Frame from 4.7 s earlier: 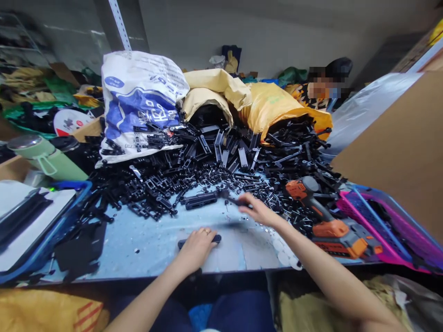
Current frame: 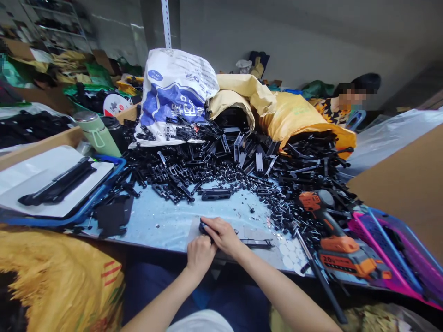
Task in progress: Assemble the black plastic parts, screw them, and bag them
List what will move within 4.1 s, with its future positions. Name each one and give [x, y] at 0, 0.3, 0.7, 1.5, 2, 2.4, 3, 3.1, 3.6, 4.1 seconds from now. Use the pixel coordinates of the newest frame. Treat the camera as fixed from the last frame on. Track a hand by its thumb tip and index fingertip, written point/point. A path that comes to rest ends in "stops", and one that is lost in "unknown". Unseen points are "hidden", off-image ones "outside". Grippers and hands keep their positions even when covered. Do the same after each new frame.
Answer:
black plastic hinged bracket: [206, 230] [207, 230] [212, 231] [248, 276] [221, 197] stops
black plastic channel body: hidden hidden hidden hidden hidden [260, 174] [224, 228] [224, 223] [226, 224] [226, 228]
short black plastic arm: hidden hidden hidden hidden hidden hidden [205, 233] [207, 229] [214, 224] [215, 220]
left hand: [212, 239]/[207, 244] [207, 239]/[202, 246] [205, 240]/[201, 243] [228, 275]/[245, 255] [220, 201]/[222, 193] [197, 184]/[197, 182] [204, 242]/[210, 232] [205, 236]/[209, 223] [219, 228]/[222, 217] [215, 223]/[219, 212]
right hand: [208, 230]/[200, 220] [207, 228]/[200, 218] [207, 236]/[201, 223] [243, 239]/[225, 233] [259, 181]/[253, 173] [261, 177]/[263, 170] [224, 233]/[219, 222] [223, 226]/[219, 217] [226, 231]/[220, 216] [222, 228]/[219, 212]

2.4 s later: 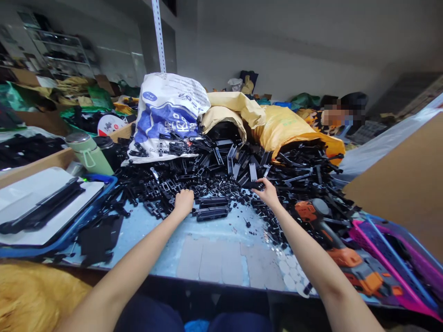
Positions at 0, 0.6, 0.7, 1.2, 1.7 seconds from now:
black plastic channel body: [255, 185] [219, 246] [219, 241] [220, 243] [220, 247]
short black plastic arm: hidden [200, 253] [202, 249] [207, 244] [208, 239]
left hand: [191, 199]/[191, 197] [198, 264]/[205, 252] [199, 257]/[203, 241] [212, 247]/[216, 234] [207, 242]/[212, 230]
right hand: [255, 189]/[257, 182] [219, 253]/[214, 240] [218, 245]/[214, 234] [220, 251]/[214, 234] [216, 248]/[212, 229]

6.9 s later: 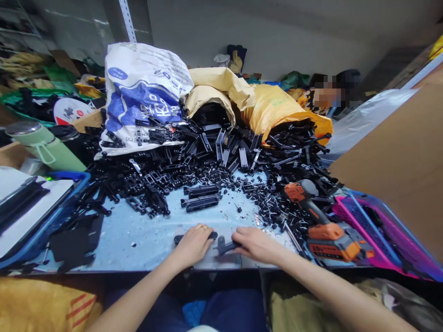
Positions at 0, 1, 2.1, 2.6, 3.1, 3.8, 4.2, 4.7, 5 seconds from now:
black plastic channel body: [195, 238] [201, 233] [208, 236] [209, 234] [211, 235] [225, 266] [197, 205] stops
black plastic channel body: hidden hidden hidden hidden hidden hidden hidden [224, 189] [218, 227]
left hand: [212, 240]/[216, 233] [238, 223]/[236, 212] [191, 229]/[194, 223] [175, 214]/[195, 208] [207, 246]/[213, 230] [216, 271]/[227, 241] [203, 212]/[208, 202] [178, 182]/[174, 184] [171, 176]/[168, 176]
right hand: [234, 250]/[237, 243] [231, 247]/[235, 241] [230, 231]/[229, 232] [230, 248]/[223, 235] [232, 249]/[240, 238] [217, 226]/[208, 220] [230, 164]/[238, 162] [222, 191]/[221, 186] [220, 234]/[223, 212]

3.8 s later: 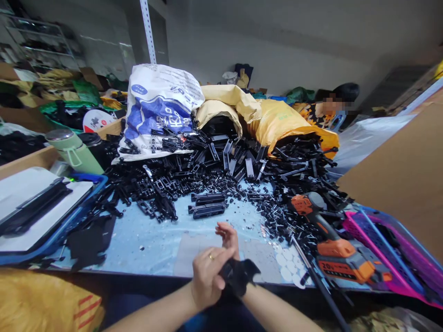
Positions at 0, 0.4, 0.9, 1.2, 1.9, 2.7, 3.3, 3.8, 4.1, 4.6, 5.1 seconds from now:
black plastic channel body: [232, 275] [204, 212] stops
black plastic channel body: hidden hidden [231, 197] [225, 234] [220, 228] [218, 235] [218, 243] [209, 249] [203, 251] [200, 250] [195, 251]
short black plastic arm: hidden hidden hidden hidden [205, 236] [209, 232] [205, 255] [202, 273] hidden hidden hidden
long black plastic arm: hidden hidden hidden hidden hidden hidden hidden hidden [253, 178] [229, 260] [223, 256]
left hand: [224, 277]/[234, 248] [210, 219]/[214, 210] [187, 189]/[183, 190] [181, 182]/[178, 182] [203, 239]/[206, 222] [208, 238]/[209, 222] [209, 245]/[218, 227] [200, 248]/[213, 239] [213, 254]/[221, 243] [225, 266]/[224, 241] [221, 263]/[218, 245]
right hand: [224, 234]/[215, 228] [236, 173]/[245, 172] [229, 200]/[228, 195] [227, 242]/[230, 221] [221, 231]/[217, 220] [219, 240]/[216, 221] [247, 186]/[246, 182] [257, 174]/[265, 167] [254, 188]/[253, 185] [232, 266]/[239, 259] [230, 260]/[235, 253]

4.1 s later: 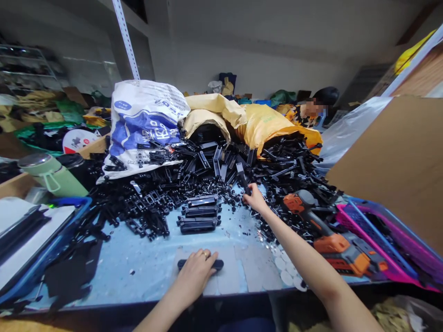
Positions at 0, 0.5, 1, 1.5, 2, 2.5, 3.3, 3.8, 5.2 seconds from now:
black plastic channel body: [201, 265] [196, 264] [191, 266] [200, 261] [212, 259] [212, 259] [212, 260] [220, 260] [195, 239]
long black plastic arm: [244, 182] [226, 271] [219, 268] [232, 265] [245, 269] [245, 269] [245, 269] [240, 270] hidden
left hand: [209, 267]/[218, 254] [222, 279]/[220, 252] [218, 276]/[214, 257] [233, 263]/[229, 241] [234, 217]/[235, 218] [187, 253]/[186, 249] [194, 262]/[196, 256] [224, 264]/[217, 260] [193, 245]/[198, 230]
right hand: [246, 192]/[245, 188] [230, 278]/[237, 269] [227, 272]/[232, 263] [235, 270]/[241, 262] [247, 213]/[244, 214] [244, 211]/[242, 208] [235, 260]/[229, 260] [242, 270]/[252, 267] [193, 192]/[197, 189]

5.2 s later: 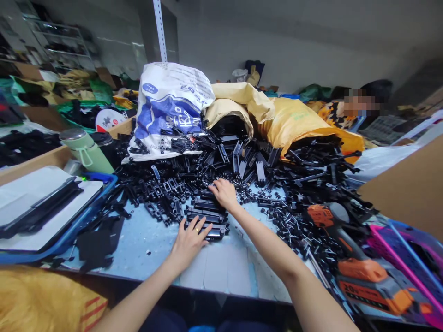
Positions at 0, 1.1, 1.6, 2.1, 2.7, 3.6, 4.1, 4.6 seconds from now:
black plastic channel body: hidden hidden hidden hidden hidden hidden [226, 194] [231, 261]
left hand: [206, 237]/[213, 224] [178, 247]/[178, 239] [178, 246]/[178, 239] [180, 245]/[179, 240] [178, 247]/[178, 239] [193, 249]/[201, 246] [196, 257]/[204, 246] [212, 259]/[216, 242]

